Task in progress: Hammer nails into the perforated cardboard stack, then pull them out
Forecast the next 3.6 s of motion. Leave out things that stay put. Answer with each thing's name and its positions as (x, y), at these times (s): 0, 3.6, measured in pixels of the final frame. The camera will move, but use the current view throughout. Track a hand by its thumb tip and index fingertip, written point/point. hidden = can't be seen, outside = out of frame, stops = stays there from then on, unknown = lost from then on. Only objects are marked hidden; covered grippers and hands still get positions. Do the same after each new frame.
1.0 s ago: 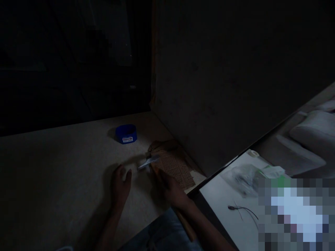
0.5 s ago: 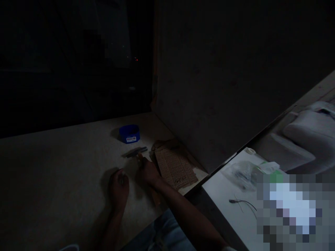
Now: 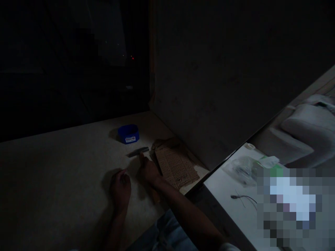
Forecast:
perforated cardboard stack: (175, 163) (172, 170)
left hand: (126, 175)/(126, 171) (163, 164)/(160, 159)

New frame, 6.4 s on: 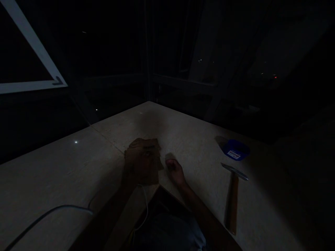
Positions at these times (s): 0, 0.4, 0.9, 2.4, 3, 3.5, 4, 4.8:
small dark nail: hidden hidden (153, 147) (153, 145) (162, 145) hidden hidden hidden
right hand: (167, 163)/(167, 163) (162, 152)/(160, 148) (151, 149)/(150, 147) (155, 148)/(148, 141) (165, 144)/(162, 143) (154, 145)/(153, 144) (153, 147)/(149, 147) (155, 148)/(152, 144)

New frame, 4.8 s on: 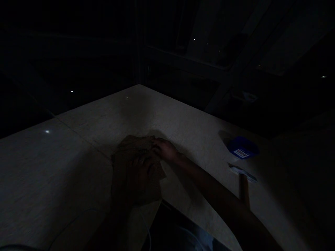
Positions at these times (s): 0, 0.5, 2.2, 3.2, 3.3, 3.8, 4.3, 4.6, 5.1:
small dark nail: (153, 144) (161, 142) (159, 144) hidden hidden hidden hidden hidden hidden
small dark nail: hidden hidden hidden (139, 148) (140, 148) (162, 138) (163, 141) hidden hidden
right hand: (154, 149)/(149, 144) (165, 142)/(161, 142) (165, 142)/(161, 141) (144, 151)/(136, 147) (144, 151)/(136, 147) (164, 135)/(160, 133) (166, 136)/(163, 135) (142, 149)/(139, 145) (139, 152)/(129, 151)

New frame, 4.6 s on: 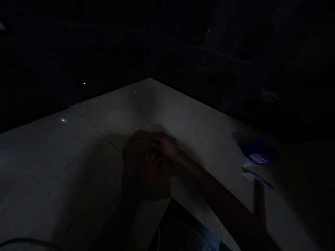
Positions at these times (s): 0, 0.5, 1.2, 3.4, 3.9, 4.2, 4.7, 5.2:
perforated cardboard stack: (147, 162) (147, 162) (147, 162) (143, 165) (140, 163) (143, 163) (181, 170) (227, 184)
small dark nail: hidden (146, 144) (172, 137) hidden hidden hidden hidden hidden
left hand: (162, 161)/(164, 158) (161, 162)/(163, 158) (161, 162)/(163, 158) (129, 154)/(127, 152) (123, 148)/(124, 147) (125, 143)/(123, 138) (159, 146)/(147, 136) (200, 150)/(188, 138)
right hand: (152, 145)/(149, 140) (149, 147)/(139, 146) (174, 136)/(170, 136) (159, 157)/(159, 149) (158, 157)/(162, 147) (164, 158)/(169, 148) (203, 162)/(205, 163) (247, 177)/(248, 181)

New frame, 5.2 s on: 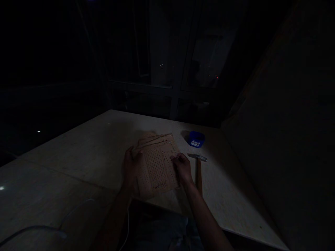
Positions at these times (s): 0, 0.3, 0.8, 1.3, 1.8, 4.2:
wooden-handled hammer: (198, 172) (198, 172) (198, 172) (198, 172) (199, 173) (120, 164)
perforated cardboard stack: (157, 165) (166, 173) (166, 177) (162, 177) (172, 175) (172, 175)
left hand: (140, 151)/(133, 146) (156, 155)/(153, 154) (160, 160)/(156, 154) unknown
right hand: (171, 156)/(175, 159) (181, 164)/(183, 162) unknown

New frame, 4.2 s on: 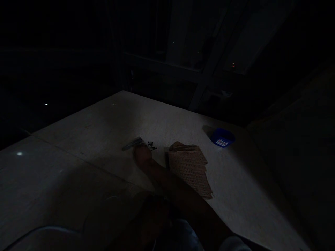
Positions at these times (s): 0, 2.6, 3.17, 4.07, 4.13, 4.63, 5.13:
wooden-handled hammer: (141, 155) (254, 187) (266, 195) stops
creased cardboard sheet: hidden hidden (206, 177) (218, 180) (218, 179) (210, 176) (209, 177)
right hand: (137, 149)/(136, 148) (235, 174)/(232, 168) (221, 184)/(219, 183) (223, 204)/(221, 198) (220, 202)/(217, 197) (234, 213)/(223, 208) (254, 206)/(241, 200)

